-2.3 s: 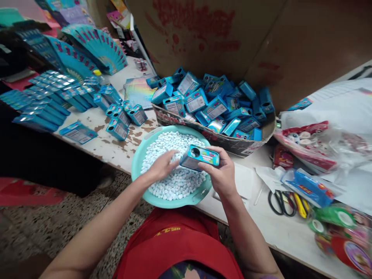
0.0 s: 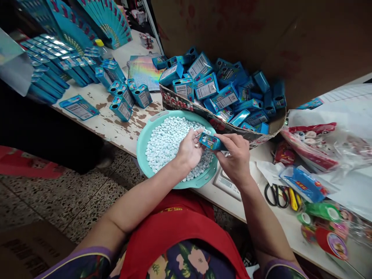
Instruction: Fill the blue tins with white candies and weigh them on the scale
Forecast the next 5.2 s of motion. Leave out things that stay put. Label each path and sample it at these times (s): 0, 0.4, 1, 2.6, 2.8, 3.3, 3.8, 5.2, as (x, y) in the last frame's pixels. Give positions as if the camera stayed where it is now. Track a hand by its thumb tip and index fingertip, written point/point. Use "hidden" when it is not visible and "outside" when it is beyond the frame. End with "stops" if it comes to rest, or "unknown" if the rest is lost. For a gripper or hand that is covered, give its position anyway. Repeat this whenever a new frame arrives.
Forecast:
blue candy tin: (210, 142) (215, 141) (247, 165) (142, 96) (140, 105) stops
blue candy tin: (226, 98) (226, 98) (226, 98) (226, 98) (226, 98) (207, 89) (245, 159) (196, 145)
left hand: (191, 128)/(201, 129) (200, 131)/(205, 130) (202, 139)/(200, 134) (146, 104)/(135, 94) (142, 106)/(132, 97) (176, 149)/(171, 137) (193, 145)/(188, 140) (197, 106)/(191, 112)
right hand: (217, 147)/(214, 135) (220, 146)/(217, 135) (246, 168)/(255, 162) (269, 154)/(272, 151) (243, 111)/(244, 106) (212, 79)/(220, 85) (246, 164)/(250, 157) (191, 148)/(197, 140)

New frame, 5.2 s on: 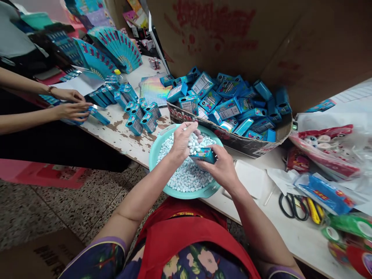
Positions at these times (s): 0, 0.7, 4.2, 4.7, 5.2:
blue candy tin: (203, 155) (199, 155) hidden (253, 195) (238, 202)

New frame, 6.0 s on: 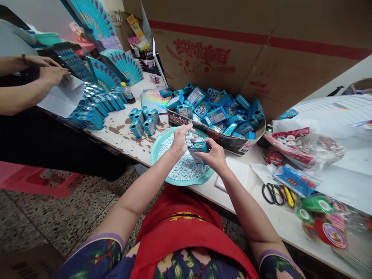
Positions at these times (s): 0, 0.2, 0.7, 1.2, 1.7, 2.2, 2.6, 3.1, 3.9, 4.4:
blue candy tin: (199, 150) (201, 153) (200, 152) (199, 153) (200, 153) (197, 150) (197, 150) (244, 165) (243, 170) (243, 170)
left hand: (193, 123)/(189, 129) (197, 124)/(193, 131) (201, 124)/(196, 131) (195, 119)/(195, 131) (195, 120)/(193, 133) (185, 118)/(186, 130) (191, 121)/(188, 132) (192, 167)/(192, 154) (184, 151)/(184, 150) (190, 150)/(188, 149)
right hand: (195, 152)/(200, 144) (195, 152)/(202, 145) (196, 153)/(201, 146) (194, 154)/(201, 147) (195, 155)/(201, 147) (194, 155)/(200, 147) (192, 154)/(198, 146) (244, 167)/(253, 163) (271, 187)/(276, 187) (260, 181)/(262, 181)

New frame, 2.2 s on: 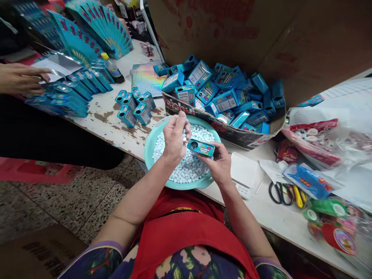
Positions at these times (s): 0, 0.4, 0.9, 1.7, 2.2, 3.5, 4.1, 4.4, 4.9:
blue candy tin: (201, 149) (200, 148) (256, 166) (252, 169) (252, 169) (202, 154) (251, 170) (249, 169) (246, 169)
left hand: (187, 110)/(187, 126) (196, 114)/(190, 129) (193, 166)/(194, 150) (185, 147)/(184, 145) (191, 146)/(190, 144) (208, 118)/(200, 137) (189, 151)/(186, 147) (189, 153)/(186, 150) (196, 148)/(194, 145)
right hand: (197, 155)/(205, 145) (195, 154)/(202, 144) (258, 170)/(268, 165) (284, 192)/(289, 190) (272, 184)/(272, 182) (200, 160)/(205, 151) (254, 174)/(261, 167) (253, 176)/(260, 167) (279, 194)/(280, 191)

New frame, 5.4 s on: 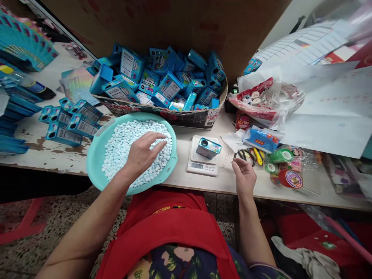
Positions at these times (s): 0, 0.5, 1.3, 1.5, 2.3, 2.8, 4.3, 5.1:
blue candy tin: (208, 149) (180, 140) (53, 141) (56, 145) stops
blue candy tin: (169, 87) (169, 87) (169, 87) (168, 88) (166, 154) (148, 146) (149, 148) (155, 146)
left hand: (165, 141)/(167, 138) (173, 149)/(172, 128) (70, 138)/(48, 135) (124, 152)/(119, 142) (140, 134)/(139, 138) (105, 110)/(112, 117) (119, 113)/(123, 124) (119, 111)/(123, 117)
right hand: (232, 162)/(236, 159) (173, 152)/(176, 140) (160, 85)/(155, 80) (161, 76)/(163, 75) (154, 150)/(163, 142) (130, 151)/(138, 140) (133, 152)/(141, 140) (140, 154)/(148, 139)

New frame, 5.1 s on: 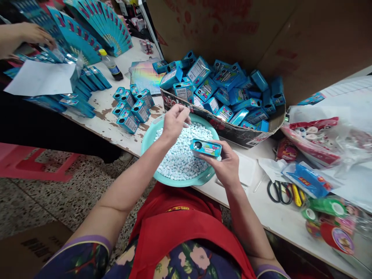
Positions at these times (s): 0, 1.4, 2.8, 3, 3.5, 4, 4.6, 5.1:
blue candy tin: (206, 150) (197, 146) (203, 144) (209, 145) (237, 162) (251, 167) stops
left hand: (191, 111)/(191, 116) (195, 108)/(186, 118) (183, 109)/(176, 120) (186, 131)/(182, 135) (188, 157)/(188, 154) (177, 133)/(179, 139) (179, 133)/(182, 138) (183, 128)/(184, 139)
right hand: (198, 153)/(206, 142) (189, 149)/(197, 141) (198, 149)/(207, 139) (201, 148)/(211, 137) (233, 168)/(245, 157) (262, 171)/(269, 162) (292, 183)/(278, 174) (250, 166)/(258, 163)

